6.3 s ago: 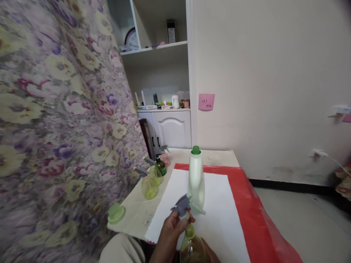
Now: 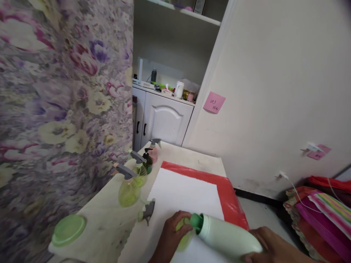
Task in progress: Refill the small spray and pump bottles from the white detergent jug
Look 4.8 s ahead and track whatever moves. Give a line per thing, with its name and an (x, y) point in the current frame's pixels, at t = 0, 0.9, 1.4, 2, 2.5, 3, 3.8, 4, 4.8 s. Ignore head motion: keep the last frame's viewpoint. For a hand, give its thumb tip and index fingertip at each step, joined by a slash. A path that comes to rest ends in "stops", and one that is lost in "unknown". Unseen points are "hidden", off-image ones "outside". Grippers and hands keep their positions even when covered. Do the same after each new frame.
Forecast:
right hand: (248, 259)/(244, 254) (251, 262)/(248, 256) (251, 260)/(252, 256) stops

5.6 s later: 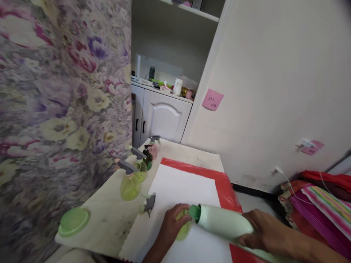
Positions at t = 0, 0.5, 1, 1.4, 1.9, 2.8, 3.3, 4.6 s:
white detergent jug with green spout: (230, 225) (230, 225) (231, 226) (231, 225) (232, 226) (232, 226) (231, 230) (195, 182)
right hand: (244, 241)/(245, 237) (244, 243)/(247, 239) (244, 243)/(248, 238) (245, 243)/(249, 240) (244, 242)/(248, 239) (244, 243)/(248, 238) (241, 245)/(247, 247) (211, 183)/(207, 195)

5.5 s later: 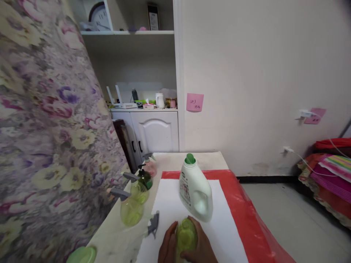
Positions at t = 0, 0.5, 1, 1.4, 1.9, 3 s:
grey trigger spray head with tube: (154, 224) (154, 224) (155, 220) (157, 217) (177, 216) (205, 230)
translucent yellow-green spray bottle: (186, 238) (201, 245) (207, 249) (206, 249) (206, 249) (208, 253)
right hand: (187, 258)/(190, 219) outside/(203, 226) outside/(208, 228) outside/(208, 228) outside/(209, 229) outside/(208, 229)

